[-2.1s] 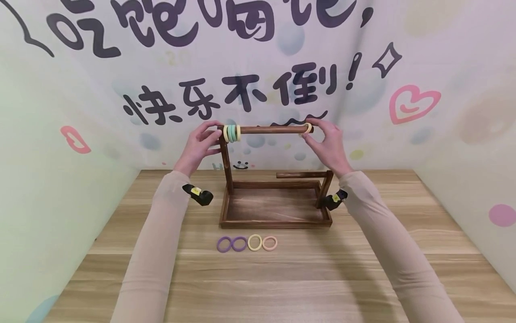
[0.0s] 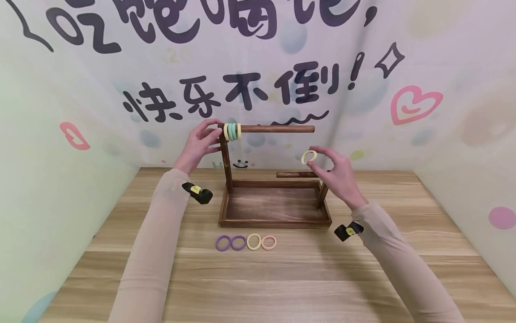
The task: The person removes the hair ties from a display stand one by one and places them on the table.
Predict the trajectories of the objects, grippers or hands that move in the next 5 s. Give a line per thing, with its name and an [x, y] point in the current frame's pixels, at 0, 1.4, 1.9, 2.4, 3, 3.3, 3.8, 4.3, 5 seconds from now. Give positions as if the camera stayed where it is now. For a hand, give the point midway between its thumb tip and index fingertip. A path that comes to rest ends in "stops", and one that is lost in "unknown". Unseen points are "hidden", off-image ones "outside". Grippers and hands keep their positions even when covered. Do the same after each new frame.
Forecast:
pale yellow hair tie: [309, 157] [295, 201] [296, 215] [291, 229] [286, 241] stops
right hand: [308, 156] [294, 201] [295, 214] [290, 229] [284, 240] [285, 240] [285, 240] [287, 238] [289, 222]

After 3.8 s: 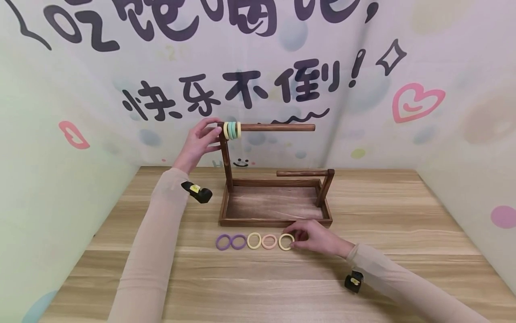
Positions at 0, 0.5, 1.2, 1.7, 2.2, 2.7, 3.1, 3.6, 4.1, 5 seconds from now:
right hand: [286, 239] [288, 237] [289, 221] [287, 208] [279, 189] [270, 170] [262, 153] [251, 135] [245, 126] [239, 126]

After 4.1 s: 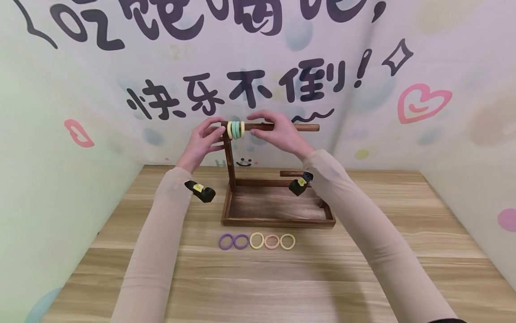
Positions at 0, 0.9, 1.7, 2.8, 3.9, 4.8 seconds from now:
pale yellow hair tie: [243, 128] [243, 128] [248, 127] [269, 125] [296, 126] [320, 128]
right hand: [248, 126] [243, 126] [244, 126] [266, 124] [293, 125] [318, 127]

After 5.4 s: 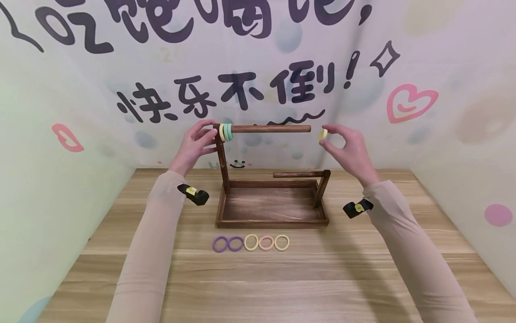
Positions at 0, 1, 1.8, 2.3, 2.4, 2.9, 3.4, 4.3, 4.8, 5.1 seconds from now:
pale yellow hair tie: [322, 135] [305, 164] [303, 202] [301, 215] [300, 220] [299, 229] [298, 239] stops
right hand: [320, 135] [304, 163] [302, 201] [299, 214] [298, 218] [298, 229] [296, 238] stops

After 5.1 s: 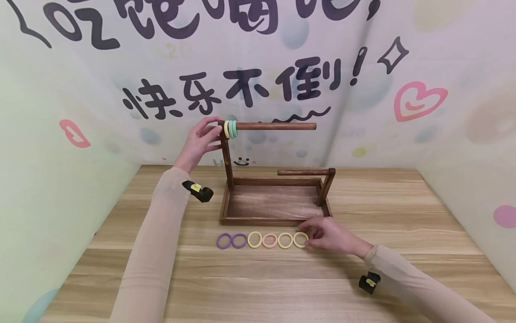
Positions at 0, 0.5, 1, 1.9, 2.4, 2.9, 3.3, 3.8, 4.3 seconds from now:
right hand: [301, 237] [292, 225] [288, 205] [280, 163] [268, 144] [251, 131] [240, 124] [235, 124] [232, 125]

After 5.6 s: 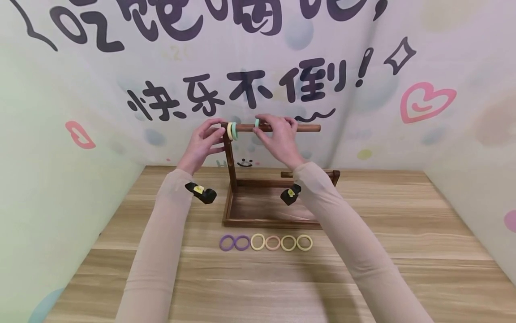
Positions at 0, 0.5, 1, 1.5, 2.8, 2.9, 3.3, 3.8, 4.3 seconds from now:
mint green hair tie: [256, 125] [270, 123] [286, 124] [303, 125] [329, 142] [329, 145] [331, 160] [328, 181] [327, 202]
right hand: [253, 123] [267, 121] [283, 122] [300, 123] [327, 139] [328, 142] [329, 158] [327, 180] [328, 202]

